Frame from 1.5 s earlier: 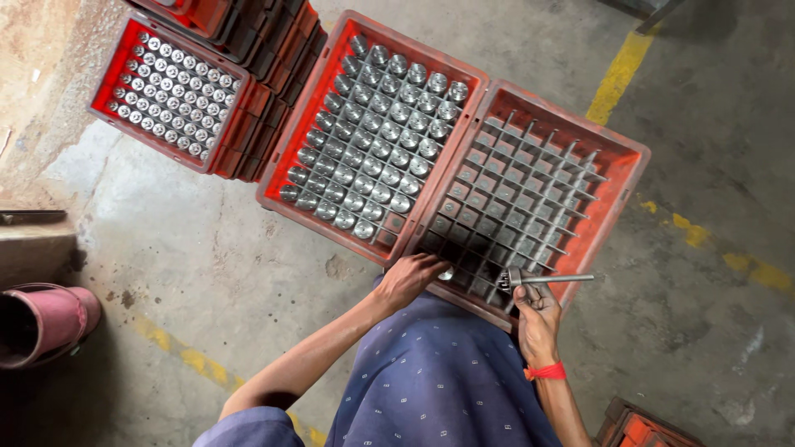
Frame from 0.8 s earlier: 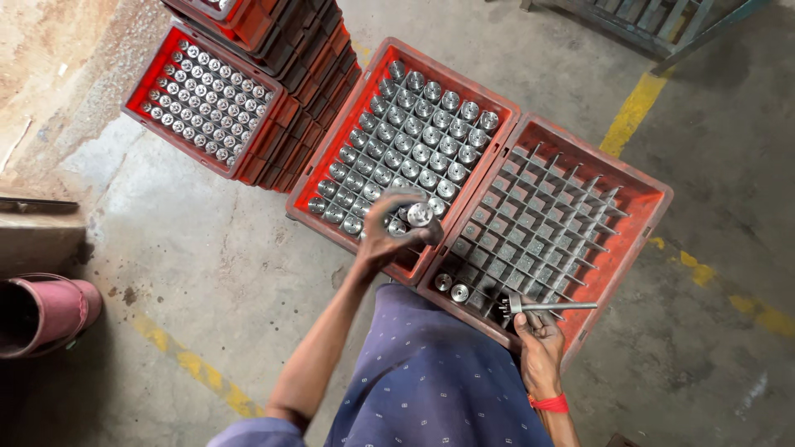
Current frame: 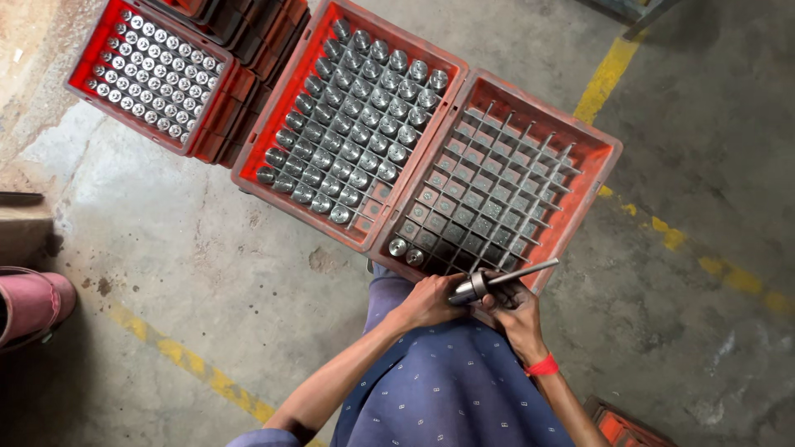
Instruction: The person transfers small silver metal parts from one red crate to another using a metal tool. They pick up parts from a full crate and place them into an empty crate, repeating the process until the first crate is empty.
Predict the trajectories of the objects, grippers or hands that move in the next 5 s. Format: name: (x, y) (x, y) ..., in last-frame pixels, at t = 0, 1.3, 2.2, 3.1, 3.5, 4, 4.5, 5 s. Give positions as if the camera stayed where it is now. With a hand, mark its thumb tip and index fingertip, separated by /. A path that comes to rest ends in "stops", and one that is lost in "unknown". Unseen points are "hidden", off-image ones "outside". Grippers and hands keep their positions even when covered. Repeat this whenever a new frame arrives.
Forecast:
metal gauge tool with long rod handle: (494, 281) (499, 277) (517, 276) (509, 278) (500, 281) (496, 270) (529, 279) (525, 288)
silver metal cylinder: (461, 296) (444, 273) stops
silver metal cylinder: (388, 171) (369, 172) (461, 288) stops
silver metal cylinder: (397, 153) (397, 153) (397, 153) (394, 170) (378, 159) (457, 274) (466, 289) (480, 291)
left hand: (467, 311)/(471, 277) (385, 194)/(383, 168) (461, 302)/(460, 276) (410, 167)/(402, 140) (397, 181)/(385, 155) (458, 285)/(461, 266) (470, 308)/(469, 273) (443, 281)/(455, 277)
right hand: (487, 300)/(490, 277) (486, 287)/(493, 270) (504, 290)/(507, 271) (495, 285)/(501, 271) (485, 290)/(492, 272) (478, 284)/(490, 261) (514, 290)/(520, 271) (510, 298)/(518, 279)

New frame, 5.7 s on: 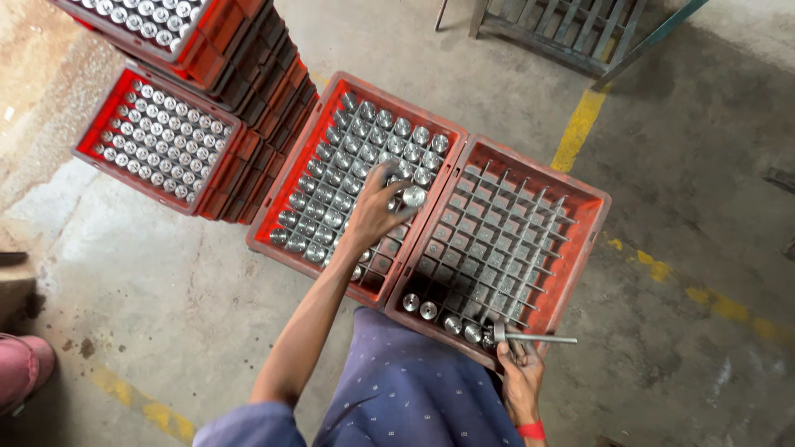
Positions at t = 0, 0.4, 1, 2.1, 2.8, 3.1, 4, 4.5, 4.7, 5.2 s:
metal gauge tool with long rod handle: (515, 335) (505, 312) (512, 324) (531, 329) (506, 309) (501, 319) (529, 316) (558, 359) (511, 369) (518, 364)
silver metal cylinder: (412, 197) (448, 290) (476, 333) (511, 346) (511, 346) (511, 346) (511, 346) (511, 346) (511, 346) (516, 338)
silver metal cylinder: (422, 176) (422, 176) (422, 176) (422, 176) (448, 276) (462, 319) (436, 308) (420, 286) stops
left hand: (422, 208)/(410, 183) (456, 303)/(453, 283) (469, 341)/(468, 327) (414, 191)/(413, 168) (465, 288)/(454, 283) (465, 330)/(464, 316) (441, 326)/(435, 294) (414, 300)/(420, 286) (421, 292)/(423, 279) (397, 248)/(401, 239)
right hand: (499, 343)/(509, 325) (490, 328)/(500, 307) (502, 339)/(507, 316) (516, 336)/(526, 320) (490, 325)/(500, 302) (489, 333)/(496, 309) (518, 330)/(527, 310) (528, 338)/(534, 353) (522, 371)/(529, 337) (534, 356)/(517, 328)

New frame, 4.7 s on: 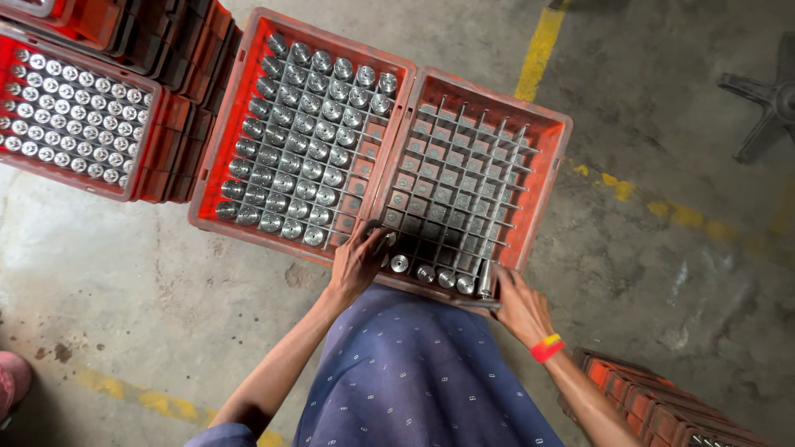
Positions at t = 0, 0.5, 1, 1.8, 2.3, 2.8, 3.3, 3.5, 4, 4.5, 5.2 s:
metal gauge tool with long rod handle: (487, 304) (494, 298) (525, 252) (519, 300) (489, 258) (473, 269) (532, 268) (547, 286) (541, 218) (547, 210) (527, 302)
silver metal cylinder: (381, 104) (381, 104) (381, 104) (382, 101) (428, 242) (444, 287) (485, 289) stops
left hand: (388, 243)/(388, 230) (357, 202)/(359, 192) (358, 183)/(359, 172) (388, 113)/(381, 85) (445, 252)/(438, 242) (457, 300)/(449, 269) (453, 289)/(473, 279) (364, 236)/(375, 219) (194, 169)/(205, 174) (197, 177)/(201, 180) (383, 100)/(376, 66)
right hand: (498, 304)/(502, 271) (508, 288)/(489, 264) (521, 255)/(515, 238) (498, 298)/(507, 271) (467, 272)/(477, 244) (459, 290)/(457, 261) (519, 273)/(521, 258) (546, 284)/(540, 281) (530, 215)/(536, 203) (528, 205)/(537, 215) (508, 300)/(513, 278)

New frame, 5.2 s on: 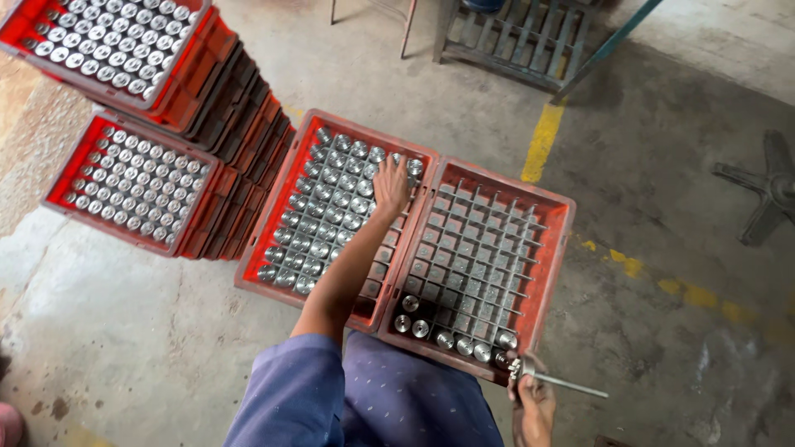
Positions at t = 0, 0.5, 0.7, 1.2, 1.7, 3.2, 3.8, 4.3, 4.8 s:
metal gauge tool with long rod handle: (543, 376) (529, 376) (505, 332) (476, 338) (505, 320) (483, 329) (516, 322) (494, 329) (484, 327)
silver metal cylinder: (415, 166) (406, 181) (423, 253) (445, 347) (425, 309) stops
silver metal cylinder: (348, 282) (348, 282) (348, 282) (348, 282) (348, 282) (451, 337) (441, 319) stops
silver metal cylinder: (341, 300) (341, 300) (341, 300) (341, 300) (341, 300) (341, 300) (341, 300) (343, 301) (324, 286)
left hand: (409, 182)/(404, 155) (417, 195)/(400, 174) (449, 263)/(437, 267) (454, 364)/(453, 337) (419, 332)/(429, 305) (456, 349)/(452, 332) (424, 341)/(442, 322) (342, 306)/(334, 296) (320, 300)/(328, 269)
right hand: (524, 374)/(528, 351) (510, 377)/(516, 359) (487, 344)/(494, 319) (462, 359)/(462, 321) (492, 329)/(493, 311) (469, 343)/(474, 317) (505, 335)/(508, 317) (485, 338)/(486, 323) (475, 336)/(475, 319)

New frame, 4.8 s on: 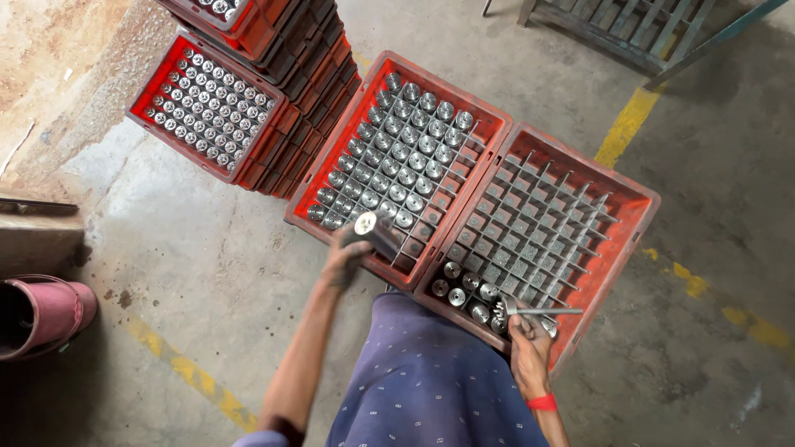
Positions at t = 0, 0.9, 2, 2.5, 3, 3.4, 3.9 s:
metal gauge tool with long rod handle: (524, 310) (560, 314) (531, 317) (524, 305) (576, 319) (571, 330) (531, 309)
silver metal cylinder: (375, 232) (492, 315) (504, 301) stops
silver metal cylinder: (404, 219) (404, 219) (395, 216) (481, 312) (518, 313) (521, 316) hidden
left hand: (366, 247)/(378, 219) (491, 328)/(492, 303) (390, 226)/(391, 203) (483, 329)/(489, 303) (510, 334)/(522, 305) (482, 312)/(498, 301) (422, 211)/(417, 188)
right hand: (513, 317)/(515, 301) (544, 328)/(550, 305) (518, 323)/(523, 306) (507, 320)/(515, 294) (558, 330)/(566, 307) (553, 339)/(562, 320) (518, 317)/(524, 299)

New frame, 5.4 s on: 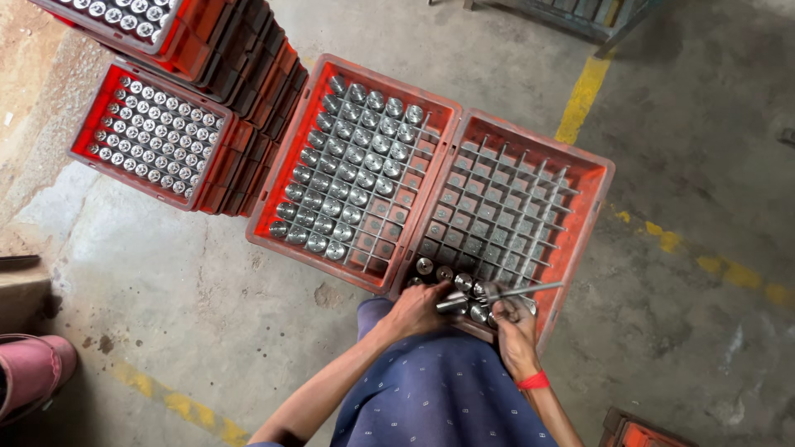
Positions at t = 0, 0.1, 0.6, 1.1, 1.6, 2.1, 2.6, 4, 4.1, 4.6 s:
metal gauge tool with long rod handle: (504, 293) (520, 289) (504, 292) (502, 296) (494, 276) (517, 281) (515, 296) (500, 296) (500, 301) (546, 292)
silver metal cylinder: (452, 302) (440, 277) (432, 246) stops
silver metal cylinder: (343, 232) (343, 232) (343, 232) (335, 245) (455, 289) (455, 285) (450, 254) stops
silver metal cylinder: (334, 250) (334, 250) (334, 250) (334, 250) (334, 250) (334, 250) (334, 250) (468, 304) (469, 309) (459, 265)
left hand: (457, 317)/(452, 284) (445, 295)/(441, 263) (392, 261)/(398, 248) (346, 248)/(330, 232) (455, 299)/(454, 284) (457, 305)/(450, 274) (398, 268)/(406, 255) (472, 321)/(475, 295) (473, 325)/(478, 295) (444, 291)/(467, 265)
right hand: (495, 303)/(497, 283) (507, 297)/(510, 279) (492, 300)/(495, 283) (493, 306)/(495, 288) (482, 291)/(488, 269) (504, 294)/(508, 274) (503, 302)/(507, 287) (487, 310)/(494, 284) (487, 316)/(492, 290) (534, 300)/(539, 289)

